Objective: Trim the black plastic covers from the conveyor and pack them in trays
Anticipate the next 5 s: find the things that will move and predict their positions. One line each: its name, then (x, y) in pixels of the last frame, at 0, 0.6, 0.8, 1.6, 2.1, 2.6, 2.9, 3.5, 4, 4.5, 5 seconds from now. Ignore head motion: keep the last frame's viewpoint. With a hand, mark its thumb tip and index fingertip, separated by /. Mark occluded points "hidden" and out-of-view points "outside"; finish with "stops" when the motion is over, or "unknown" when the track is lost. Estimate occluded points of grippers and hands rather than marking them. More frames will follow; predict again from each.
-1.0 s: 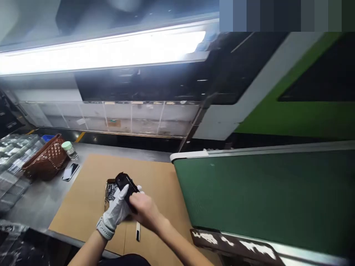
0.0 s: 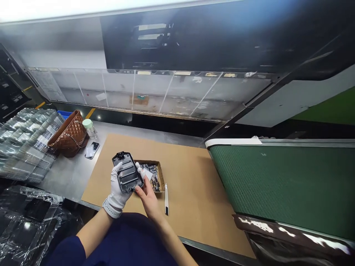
black ribbed plastic cover: (127, 173) (126, 176) (128, 177) (132, 181) (132, 180) (141, 183) (148, 199) (144, 204) (147, 205) (146, 204) (131, 189)
left hand: (122, 163)/(131, 161) (121, 167)/(129, 165) (121, 169)/(127, 166) (122, 172)/(129, 170) (123, 172)/(131, 169) (128, 174)/(130, 173) (142, 205)/(138, 207) (141, 209)/(135, 210) (142, 210)/(137, 208) (142, 211)/(137, 216) (124, 176)/(139, 183)
right hand: (137, 185)/(138, 167) (134, 184)/(137, 167) (135, 187)/(137, 167) (136, 189)/(137, 171) (136, 190)/(138, 171) (145, 187)/(147, 189) (147, 196)/(147, 192) (147, 206)/(143, 193) (147, 207)/(145, 196) (145, 205)/(144, 198) (134, 209)/(130, 210)

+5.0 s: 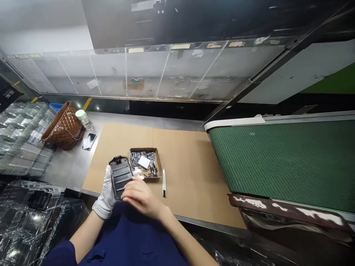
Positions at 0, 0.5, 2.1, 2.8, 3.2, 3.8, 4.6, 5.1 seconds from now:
black ribbed plastic cover: (121, 177) (127, 172) (121, 165) (131, 174) (132, 177) stops
white utility knife: (164, 183) (164, 183) (167, 184) (140, 166) (138, 168) (143, 168) (137, 171) (152, 180)
right hand: (127, 196)/(123, 197) (129, 182)/(135, 159) (169, 168)/(169, 170) (137, 169)/(131, 152) (136, 171)/(129, 154) (142, 170)/(132, 156) (138, 175)/(129, 158) (137, 172)/(129, 157)

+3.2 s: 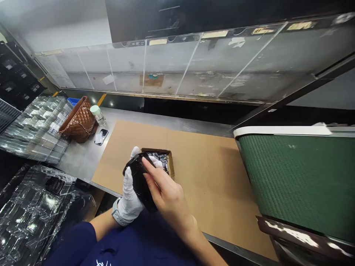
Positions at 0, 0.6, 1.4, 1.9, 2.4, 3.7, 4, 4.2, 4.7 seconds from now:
black ribbed plastic cover: (141, 181) (144, 181) (143, 183) (142, 181) (140, 179) (141, 180) (143, 181) (141, 181) (133, 189)
white utility knife: (149, 173) (155, 175) (149, 178) (165, 190) (165, 188) (175, 197) stops
left hand: (128, 166)/(138, 152) (131, 167)/(138, 150) (129, 171)/(141, 157) (128, 168)/(135, 154) (131, 169)/(137, 154) (139, 177)/(135, 158) (141, 180)/(138, 159) (132, 172)/(133, 155) (131, 171)/(130, 175)
right hand: (147, 176)/(140, 157) (153, 176)/(144, 160) (149, 181)/(140, 161) (148, 177)/(140, 160) (144, 176)/(138, 160) (146, 175)/(144, 180) (147, 175)/(147, 180) (164, 166)/(159, 168) (170, 168)/(168, 174)

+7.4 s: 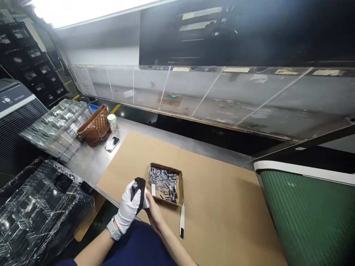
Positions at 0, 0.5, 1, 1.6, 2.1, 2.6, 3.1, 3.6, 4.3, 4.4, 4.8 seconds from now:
black ribbed plastic cover: (139, 194) (145, 185) (140, 198) (111, 184) hidden hidden (115, 186) stops
black ribbed plastic cover: hidden hidden hidden hidden hidden outside (213, 196) (185, 197) (167, 177) (165, 180) (171, 172)
white square sponge: (146, 199) (156, 192) (147, 191) (280, 228) hidden outside (232, 188) (215, 196) (202, 188) (200, 201) (204, 182)
left hand: (140, 190)/(138, 181) (141, 184)/(142, 174) (146, 201)/(147, 200) (115, 176)/(113, 172) unknown
right hand: (147, 191)/(138, 186) (155, 182)/(144, 181) (142, 197)/(137, 185) (270, 219)/(261, 216) unknown

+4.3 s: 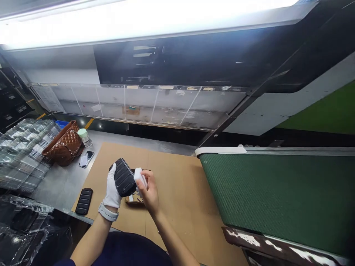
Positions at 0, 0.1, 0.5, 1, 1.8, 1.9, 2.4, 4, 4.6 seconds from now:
black ribbed plastic cover: (124, 177) (121, 180) (126, 172) (128, 179) (125, 190) (124, 195) (123, 227) (120, 189) (117, 199)
white square sponge: (140, 178) (138, 188) (143, 173) (147, 172) hidden hidden hidden hidden (138, 192)
left hand: (117, 166)/(121, 171) (118, 165)/(122, 170) (117, 166)/(124, 165) (123, 174)/(128, 168) unknown
right hand: (136, 183)/(139, 179) (136, 183)/(138, 179) (139, 172)/(143, 169) (141, 174)/(144, 170) (127, 203)/(125, 200) (129, 203)/(127, 198) (126, 217)/(122, 217) (136, 183)/(131, 187) (144, 197)/(143, 196)

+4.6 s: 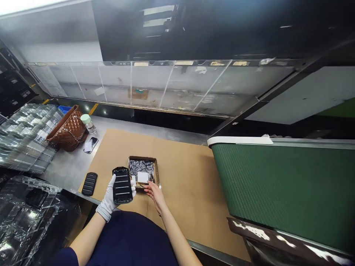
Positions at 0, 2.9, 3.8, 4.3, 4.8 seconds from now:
black ribbed plastic cover: (122, 185) (89, 185) stops
black ribbed plastic cover: hidden (126, 184) (93, 181) (113, 184) (134, 181)
white utility knife: (163, 199) (163, 199) (161, 201) (160, 202) (150, 180)
left hand: (116, 174)/(129, 179) (127, 185)/(129, 181) (85, 174)/(96, 165) (99, 168)/(113, 161) (118, 163)/(130, 153)
right hand: (149, 183)/(148, 182) (126, 198)/(136, 176) (159, 170)/(161, 165) (162, 188)/(163, 189) (144, 180)/(140, 166)

